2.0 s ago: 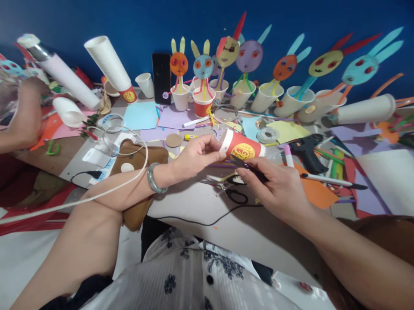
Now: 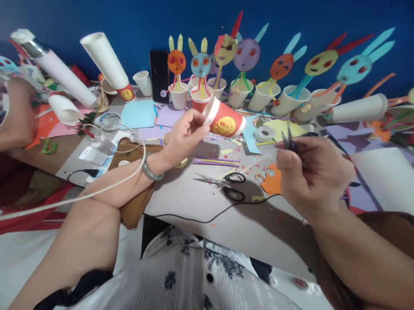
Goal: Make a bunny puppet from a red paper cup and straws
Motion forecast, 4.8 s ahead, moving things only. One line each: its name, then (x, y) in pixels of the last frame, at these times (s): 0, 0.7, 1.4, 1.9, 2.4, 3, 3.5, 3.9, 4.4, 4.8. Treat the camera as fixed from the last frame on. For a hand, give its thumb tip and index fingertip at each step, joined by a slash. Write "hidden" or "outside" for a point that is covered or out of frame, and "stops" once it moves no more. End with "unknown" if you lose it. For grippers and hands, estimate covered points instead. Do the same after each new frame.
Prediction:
red paper cup: (224, 120) (210, 101) (198, 96) (229, 118) (218, 117) (227, 145) (225, 148) (224, 147) (224, 148) (233, 151)
small black thread snips: (290, 146) (262, 148) (259, 192) (268, 198) stops
black-handled scissors: (221, 183) (221, 183) (228, 190) (233, 195) stops
bundle of purple and yellow straws: (216, 162) (216, 162) (216, 162) (218, 162) (222, 167) (289, 137) (279, 138) (293, 135) (292, 137) (282, 150)
left hand: (214, 126)/(203, 127) (205, 108)/(197, 109) (198, 108)/(196, 111) (223, 129)/(226, 128) (218, 128)/(218, 130) (239, 162)/(238, 155) (241, 150)/(239, 151) (243, 154)/(232, 120) (224, 162)/(230, 128) (243, 171)/(242, 137)
right hand: (274, 149)/(270, 146) (256, 148)/(261, 148) (256, 194)/(262, 190) (227, 162)/(229, 162) (236, 166)/(240, 168) (289, 121)/(305, 122) (283, 128)/(291, 127) (266, 134)/(267, 130) (265, 134)/(267, 131) (251, 148)/(253, 147)

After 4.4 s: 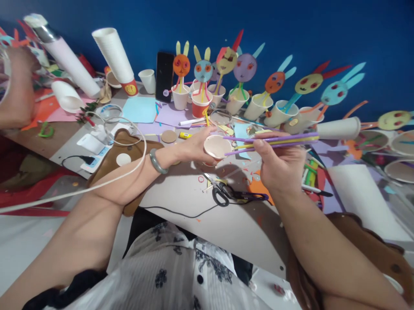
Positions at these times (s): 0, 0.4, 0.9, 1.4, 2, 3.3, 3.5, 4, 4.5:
red paper cup: (217, 149) (224, 152) (230, 160) (231, 156) (230, 155) (231, 158) stops
bundle of purple and yellow straws: (273, 142) (264, 152) (262, 165) (272, 170) (271, 170) (277, 173) stops
left hand: (216, 162)/(224, 132) (231, 171)/(233, 140) (236, 182)/(234, 143) (234, 180)/(230, 142) (235, 179)/(228, 147) (238, 181)/(232, 148) stops
right hand: (252, 138)/(255, 136) (239, 150)/(241, 149) (235, 158)/(241, 156) (241, 158)/(252, 162) (239, 155)/(250, 161) (239, 154)/(241, 157) (240, 154)/(242, 157) (236, 154)/(241, 160) (235, 154)/(240, 159)

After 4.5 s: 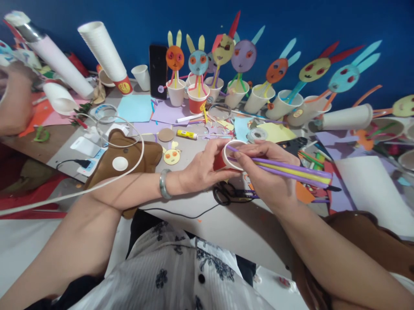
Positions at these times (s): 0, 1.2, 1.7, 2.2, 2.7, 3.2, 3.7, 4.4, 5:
red paper cup: (230, 157) (230, 155) (226, 161) (225, 163) (232, 165) (227, 174) (221, 176) (219, 173) (215, 173)
bundle of purple and yellow straws: (283, 169) (270, 143) (247, 147) (240, 151) (246, 157) (235, 168) (232, 165) (257, 178) (257, 191)
left hand: (239, 179)/(230, 142) (233, 140)/(217, 146) (230, 151)/(225, 139) (228, 154)/(225, 152) (232, 151)/(226, 145) (232, 163)/(222, 160) (225, 159)/(212, 161) (223, 155)/(210, 156) (226, 156)/(211, 155)
right hand: (234, 151)/(241, 157) (236, 146)/(250, 134) (231, 150)/(237, 141) (227, 156)/(234, 146) (240, 150)/(242, 145) (231, 160)/(234, 160) (220, 177)/(217, 173) (228, 169)/(226, 167) (226, 172)/(229, 169)

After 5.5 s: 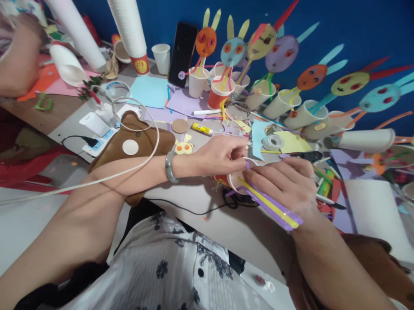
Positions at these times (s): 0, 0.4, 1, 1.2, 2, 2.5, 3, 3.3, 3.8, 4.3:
bundle of purple and yellow straws: (268, 203) (275, 209) (272, 201) (271, 200) (277, 208) (282, 202) (292, 194) (295, 189) (292, 196) (299, 191)
left hand: (246, 162)/(234, 159) (249, 166)/(234, 162) (259, 172)/(235, 164) (254, 173)/(234, 165) (252, 165)/(250, 164) (256, 174)/(245, 167) (269, 172)/(247, 167) (266, 168)/(241, 165) (265, 186)/(253, 172) (267, 179)/(249, 164)
right hand: (250, 170)/(247, 176) (250, 169)/(250, 176) (248, 169)/(256, 186) (249, 171)/(254, 187) (254, 172)/(245, 174) (251, 169)/(247, 176) (258, 168)/(253, 177) (251, 165)/(248, 170) (253, 165)/(251, 170) (256, 163)/(257, 172)

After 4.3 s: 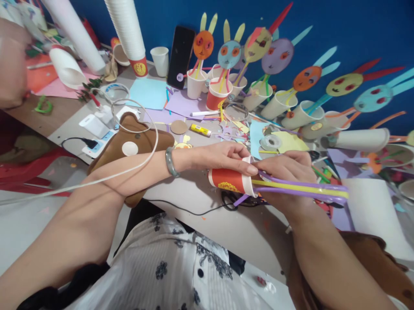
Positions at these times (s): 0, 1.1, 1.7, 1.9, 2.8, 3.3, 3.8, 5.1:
red paper cup: (233, 179) (236, 183) (234, 183) (233, 183) (234, 183) (234, 180) (233, 186) (231, 187)
bundle of purple and yellow straws: (296, 189) (302, 201) (287, 206) (285, 204) (284, 199) (292, 208) (292, 220) (297, 219)
left hand: (264, 178)/(247, 164) (267, 187)/(255, 168) (265, 188)/(252, 168) (266, 187)/(251, 167) (266, 189)/(250, 167) (259, 163)/(249, 163) (257, 172)/(246, 169) (251, 166)/(241, 168)
right hand: (254, 163)/(255, 172) (257, 167)/(263, 180) (258, 168)/(260, 186) (256, 169)/(254, 182) (257, 171)/(247, 175) (258, 168)/(251, 173) (257, 173)/(253, 183) (246, 169)/(250, 169)

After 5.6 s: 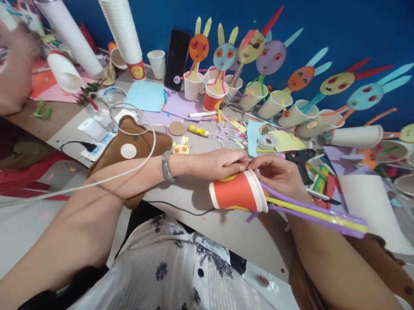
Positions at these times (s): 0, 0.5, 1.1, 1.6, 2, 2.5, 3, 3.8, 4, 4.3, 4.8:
red paper cup: (238, 192) (234, 183) (249, 175) (251, 180) (245, 169) (247, 171) (246, 173) (245, 175) (246, 175) stops
bundle of purple and yellow straws: (311, 214) (295, 198) (308, 216) (308, 232) (284, 206) (285, 207) (284, 213) (275, 211) (276, 213) (280, 216) (278, 217)
left hand: (248, 166)/(239, 169) (245, 159)/(238, 163) (266, 196)/(256, 163) (267, 206)/(260, 169) (254, 193)/(258, 160) (249, 196)/(264, 158) (243, 197)/(263, 165) (247, 198)/(263, 160) (247, 198)/(263, 160) (247, 200)/(261, 162) (248, 202)/(266, 161)
right hand: (244, 170)/(246, 169) (248, 170)/(244, 169) (269, 168)/(262, 163) (270, 166)/(268, 174) (261, 164)/(262, 170) (256, 165)/(258, 168) (257, 173)/(257, 174) (248, 171)/(253, 177) (249, 171)/(254, 181) (249, 171)/(252, 180) (248, 172)/(255, 184)

